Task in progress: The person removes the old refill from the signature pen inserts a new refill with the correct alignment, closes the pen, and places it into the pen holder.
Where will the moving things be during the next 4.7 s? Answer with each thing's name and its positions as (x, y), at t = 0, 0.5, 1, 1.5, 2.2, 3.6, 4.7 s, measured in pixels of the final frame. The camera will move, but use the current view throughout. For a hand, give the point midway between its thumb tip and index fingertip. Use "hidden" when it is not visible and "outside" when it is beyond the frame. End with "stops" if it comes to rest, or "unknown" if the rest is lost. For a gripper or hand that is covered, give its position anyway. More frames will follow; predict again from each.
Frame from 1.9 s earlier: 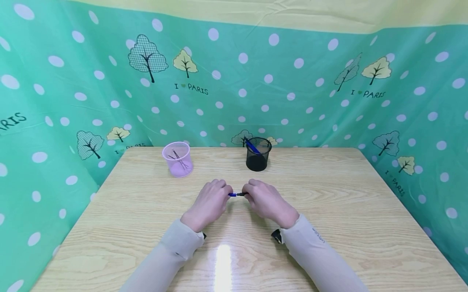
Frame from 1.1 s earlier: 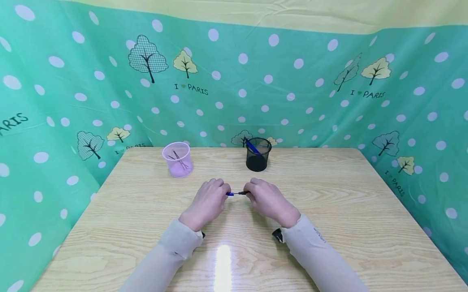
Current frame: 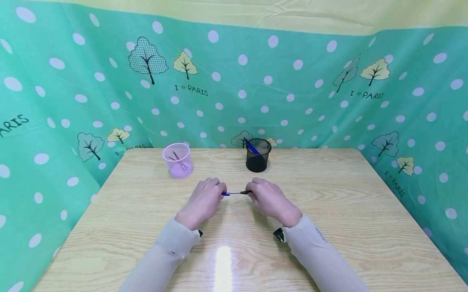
blue pen barrel: (224, 194) (221, 193) (220, 192) (218, 192) (216, 191) (213, 196) (212, 199)
left hand: (220, 196) (217, 196) (215, 195) (214, 196) (211, 194) (208, 199) (205, 201)

